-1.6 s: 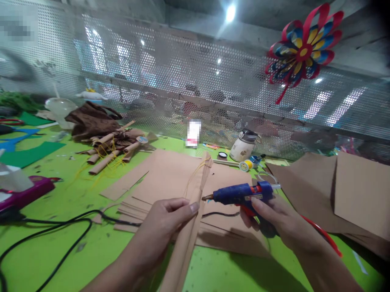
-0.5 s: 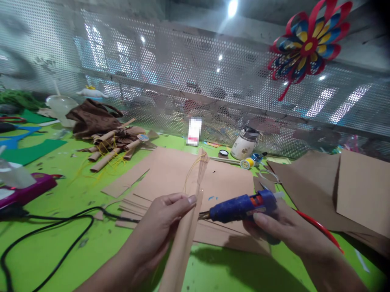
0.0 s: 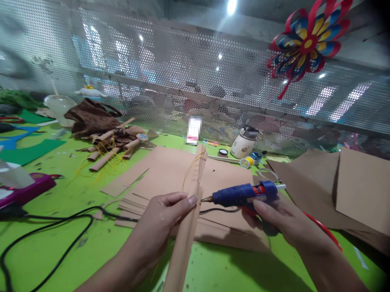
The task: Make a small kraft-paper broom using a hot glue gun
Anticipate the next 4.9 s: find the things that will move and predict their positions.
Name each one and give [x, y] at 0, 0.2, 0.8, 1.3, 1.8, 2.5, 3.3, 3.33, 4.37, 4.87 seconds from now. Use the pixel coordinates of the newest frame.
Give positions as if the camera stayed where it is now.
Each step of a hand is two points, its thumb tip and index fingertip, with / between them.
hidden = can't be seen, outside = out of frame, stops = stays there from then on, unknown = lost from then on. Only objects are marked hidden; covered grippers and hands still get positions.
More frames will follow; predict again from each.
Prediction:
blue hot glue gun: [245, 195] [242, 202] [243, 205] [241, 211] [242, 203] [243, 204] [242, 197] [242, 198] [241, 215] [239, 215]
right hand: [253, 205]/[252, 224] [254, 212]/[252, 229] [254, 216]/[253, 229] [252, 226]/[249, 234] [254, 215]/[251, 228] [252, 216]/[257, 227] [249, 209]/[253, 223] [249, 212]/[253, 225] [251, 229]/[249, 235] [248, 227]/[247, 235]

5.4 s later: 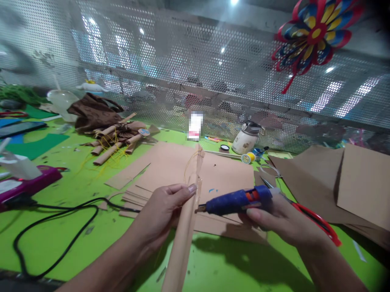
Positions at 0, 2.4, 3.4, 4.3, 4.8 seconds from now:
right hand: [247, 214]/[248, 224] [246, 214]/[248, 225] [245, 206]/[246, 221] [244, 211]/[244, 222] [244, 215]/[246, 224]

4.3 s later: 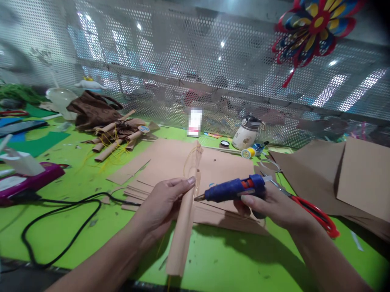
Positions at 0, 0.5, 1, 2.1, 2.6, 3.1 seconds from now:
blue hot glue gun: [236, 189] [235, 191] [236, 193] [236, 198] [237, 191] [238, 192]

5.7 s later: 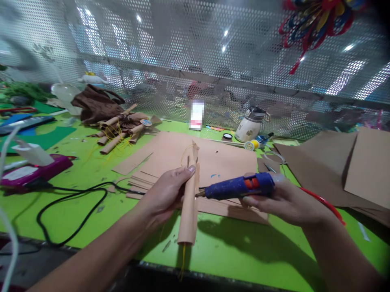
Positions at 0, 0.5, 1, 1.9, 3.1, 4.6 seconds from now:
kraft-paper broom with yellow string: hidden hidden [189, 185] [193, 185] [192, 179] [193, 167]
blue hot glue gun: [241, 187] [243, 189] [236, 177] [230, 165] [224, 153] [232, 166]

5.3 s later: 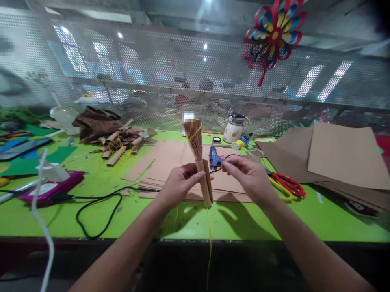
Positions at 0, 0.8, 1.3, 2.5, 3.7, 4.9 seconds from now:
kraft-paper broom with yellow string: [201, 166] [217, 168] [217, 167] [221, 169] [210, 165] [202, 165]
left hand: [207, 173]/[210, 169] [222, 178]/[221, 176] [222, 179]/[223, 179] [222, 181]/[222, 180] [218, 180]/[216, 181] [209, 175]/[211, 175]
right hand: [225, 165]/[222, 166] [210, 140]/[215, 122] [232, 167]/[228, 158] [235, 173]/[222, 174] [237, 177]/[229, 172] [213, 201]/[207, 203]

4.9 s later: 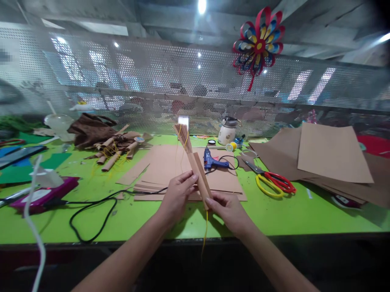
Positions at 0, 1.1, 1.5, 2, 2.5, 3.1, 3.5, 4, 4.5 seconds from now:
kraft-paper broom with yellow string: [195, 166] [191, 170] [189, 174] stops
left hand: [200, 175]/[203, 176] [192, 172]/[194, 169] [190, 173]/[194, 169] [189, 175]/[191, 169] [187, 176]/[188, 168] [189, 176]/[191, 169] [189, 175]/[193, 174] [189, 173]/[192, 164] [189, 172]/[191, 164]
right hand: [205, 201]/[201, 202] [211, 205]/[209, 214] [213, 208]/[211, 218] [213, 211]/[212, 221] [213, 210]/[211, 219] [214, 213]/[211, 223] [214, 211]/[211, 219] [214, 211]/[211, 219] [214, 208]/[213, 215]

